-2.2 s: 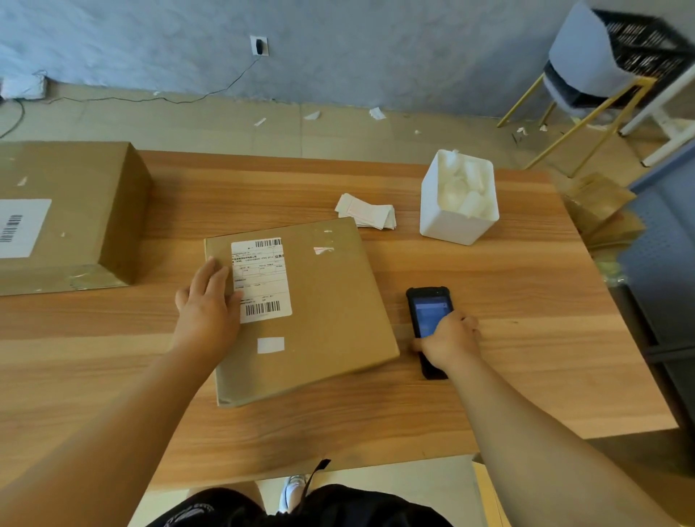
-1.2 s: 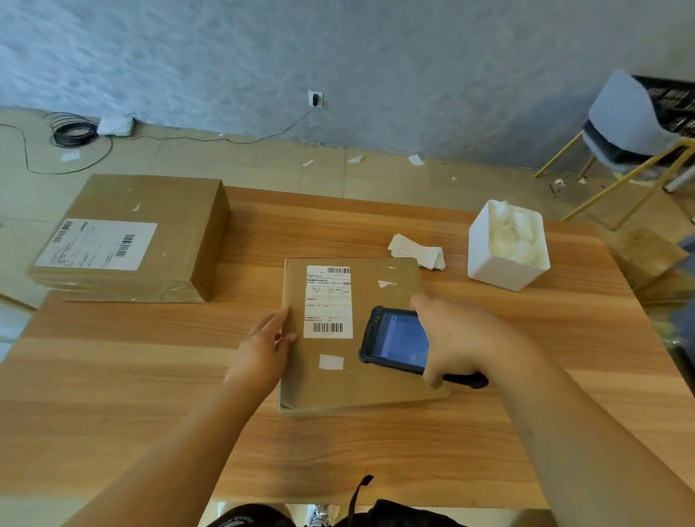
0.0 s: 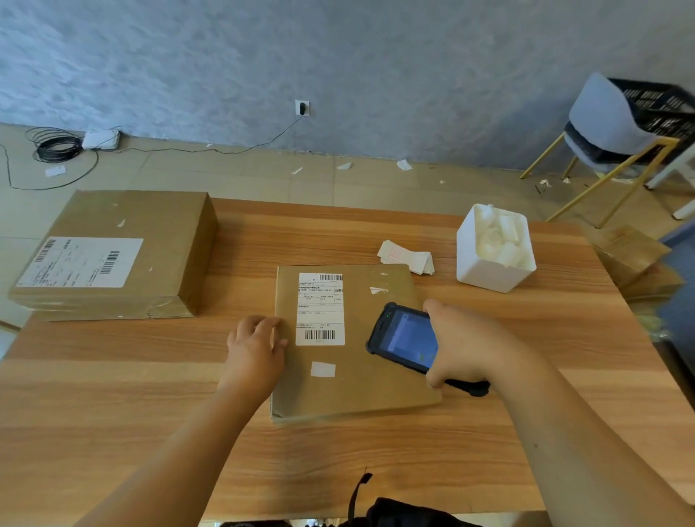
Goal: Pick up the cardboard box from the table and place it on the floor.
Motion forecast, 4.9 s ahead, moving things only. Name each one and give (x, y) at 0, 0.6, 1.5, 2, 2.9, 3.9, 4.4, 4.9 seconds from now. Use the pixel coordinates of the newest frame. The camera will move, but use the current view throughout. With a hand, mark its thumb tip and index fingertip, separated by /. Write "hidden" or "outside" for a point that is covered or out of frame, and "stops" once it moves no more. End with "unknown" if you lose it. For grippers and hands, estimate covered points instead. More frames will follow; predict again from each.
black handheld scanner: (424, 348) (471, 381) (460, 400) stops
white sticker label with red print: (406, 258) (406, 258) (406, 258) (415, 260) (397, 253) (386, 283) (371, 291) (377, 283)
left hand: (281, 337)/(275, 316) (349, 343)/(339, 306) (335, 275)/(331, 256) (340, 278)/(336, 266) (347, 258)/(356, 259) (369, 287)/(375, 293) (370, 290)/(382, 283) (370, 290)/(378, 282)
right hand: (431, 385)/(430, 333) (448, 391)/(486, 376) (416, 266)/(421, 266) (417, 266)/(431, 268) (404, 265)/(402, 256) (390, 283)/(380, 280) (382, 281)/(378, 289) (384, 287)/(370, 294)

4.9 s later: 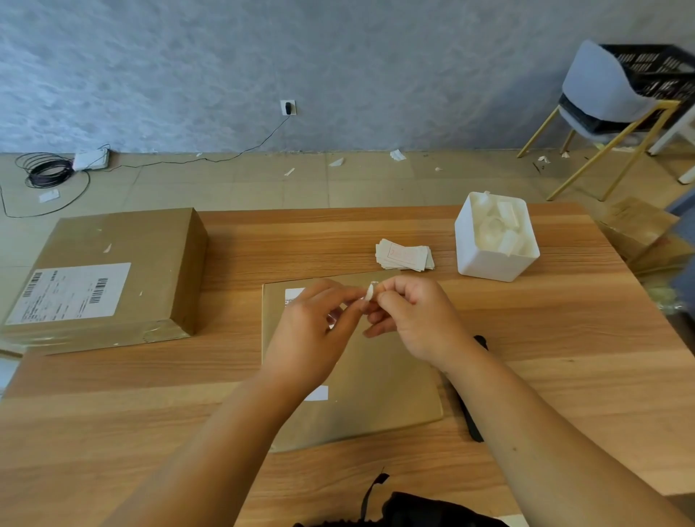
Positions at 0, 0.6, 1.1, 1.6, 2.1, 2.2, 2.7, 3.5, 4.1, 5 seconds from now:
white sticker label with red print: (369, 293) (363, 283) (370, 290) (375, 292) (366, 325) (362, 323) (339, 316) (341, 295) (462, 294) (592, 265)
pale label backing paper: hidden hidden hidden hidden hidden hidden hidden hidden (401, 272) (511, 220)
left hand: (362, 302)/(370, 292) (362, 305)/(369, 284) (367, 321)/(376, 302) (366, 307)/(378, 283) (364, 301)/(380, 286) (361, 300)/(376, 279) (334, 291)/(342, 279) (319, 302)/(321, 307) (370, 272)/(367, 272) (502, 221)/(499, 218)
right hand: (378, 295)/(363, 305) (368, 288)/(363, 297) (378, 298)/(368, 311) (380, 294)/(368, 304) (384, 294)/(368, 298) (377, 288)/(365, 295) (345, 291)/(334, 298) (343, 304)/(332, 309) (498, 307)/(489, 312) (606, 267)/(610, 274)

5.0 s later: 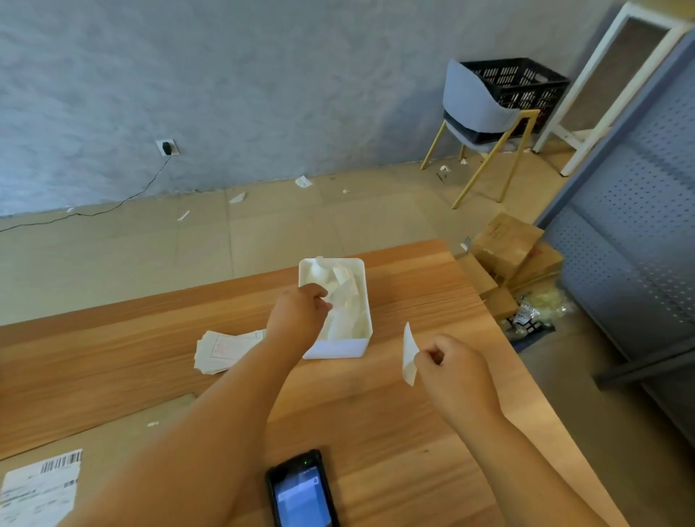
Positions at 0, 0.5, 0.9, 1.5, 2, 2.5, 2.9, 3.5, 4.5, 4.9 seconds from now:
cardboard box with shipping label and small white sticker: (98, 478) (98, 478) (98, 478) (98, 478) (98, 478) (98, 478) (98, 478) (98, 478) outside hidden
white sticker label with red print: (409, 354) (323, 382) (209, 426) (121, 507) (132, 509) (148, 508) (147, 511) (150, 507) outside hidden
left hand: (322, 301)/(324, 294) (297, 373)/(307, 388) (180, 445)/(192, 449) outside outside outside/(93, 515) outside/(92, 505) outside unknown
right hand: (422, 356)/(422, 370) (328, 384)/(324, 390) (199, 461)/(177, 454) (161, 505)/(162, 503) (167, 505)/(155, 488) (174, 498)/(170, 476) (155, 510)/(159, 467) (204, 490)/(213, 453) outside unknown

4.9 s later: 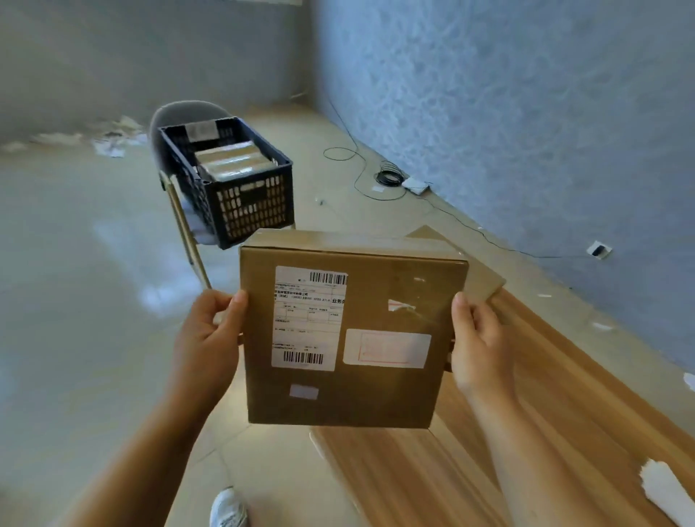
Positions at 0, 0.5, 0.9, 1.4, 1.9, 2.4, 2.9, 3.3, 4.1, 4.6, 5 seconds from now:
cardboard box with shipping label and small white sticker: (347, 331) (161, 223) (182, 166) (175, 71) (174, 54) (206, 114) (213, 145) (209, 133) (208, 125) (208, 125) hidden
white sticker label with red print: (387, 349) (199, 232) (209, 174) (197, 83) (192, 70) hidden hidden hidden hidden hidden hidden
left hand: (239, 290)/(246, 310) (68, 193)/(83, 191) (117, 140)/(124, 141) (117, 45)/(129, 64) (136, 58)/(136, 61) (177, 120)/(176, 117) (188, 151)/(181, 151) (190, 139)/(186, 142) (205, 131)/(205, 133) (260, 178)/(267, 180) (279, 264)/(287, 266)
right hand: (461, 295)/(440, 314) (239, 183)/(247, 213) (242, 137)/(243, 158) (229, 58)/(224, 69) (216, 47)/(209, 51) (237, 108)/(235, 111) (235, 138)/(239, 140) (231, 128)/(238, 132) (248, 137)/(260, 142) (290, 211)/(302, 222) (311, 335)/(340, 353)

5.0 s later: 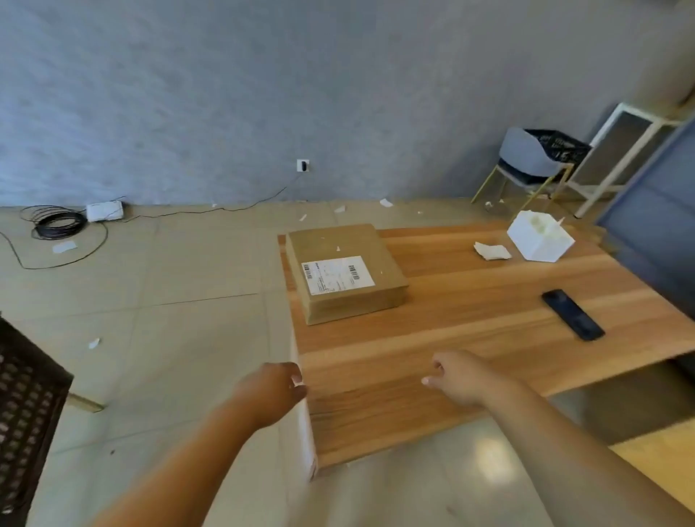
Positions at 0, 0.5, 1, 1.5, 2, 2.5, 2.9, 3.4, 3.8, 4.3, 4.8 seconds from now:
black handheld scanner: (572, 314) (572, 314) (572, 314) (572, 314) (572, 314) (565, 313) (547, 290) (530, 258) (532, 272) (541, 271) (577, 307)
cardboard box with shipping label: (345, 271) (345, 271) (365, 265) (436, 283) (481, 279) (485, 281) (485, 281) (489, 280) stops
left hand: (309, 382)/(302, 377) (370, 295)/(361, 281) (395, 278)/(381, 268) (452, 292)/(443, 287) (481, 295)/(464, 287) (484, 297)/(467, 290) (488, 295)/(471, 288) (479, 302)/(458, 291) (476, 304)/(454, 288) (476, 300)/(456, 292) (510, 288)/(497, 275)
right hand: (420, 376)/(432, 361) (463, 321)/(471, 316) (454, 279)/(456, 279) (472, 278)/(466, 262) (531, 285)/(530, 283) (546, 319)/(573, 301) (531, 295)/(545, 282) (527, 274)/(527, 251) (533, 290)/(523, 262) (536, 287)/(540, 263) (559, 309)/(580, 303)

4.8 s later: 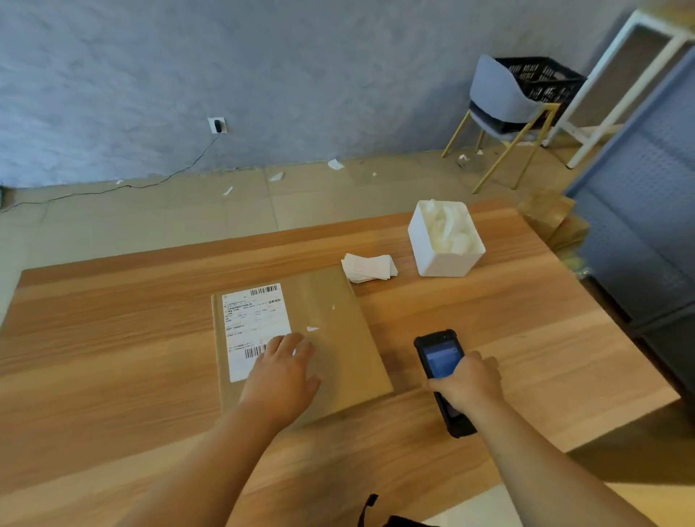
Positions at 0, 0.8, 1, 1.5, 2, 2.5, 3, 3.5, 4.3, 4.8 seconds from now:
black handheld scanner: (447, 380) (447, 359) stops
white sticker label with red print: (368, 267) (368, 267) (368, 267) (369, 267) (371, 267) (377, 260) (309, 304) (292, 320) (258, 344) (262, 357)
left hand: (321, 370)/(315, 338) (336, 329)/(323, 313) (333, 320)/(317, 305) (336, 314)/(318, 313) (335, 321)/(315, 296) (327, 317)/(318, 306) (276, 313)/(282, 321) (243, 329)/(252, 337) (246, 334)/(253, 342) (253, 336)/(265, 330)
right hand: (420, 383)/(460, 366) (404, 302)/(419, 289) (385, 281)/(385, 266) (385, 276)/(377, 275) (398, 278)/(397, 276) (393, 245)/(384, 246) (336, 306)/(319, 300) (293, 319)/(292, 305) (252, 332)/(245, 334) (268, 320)/(264, 329)

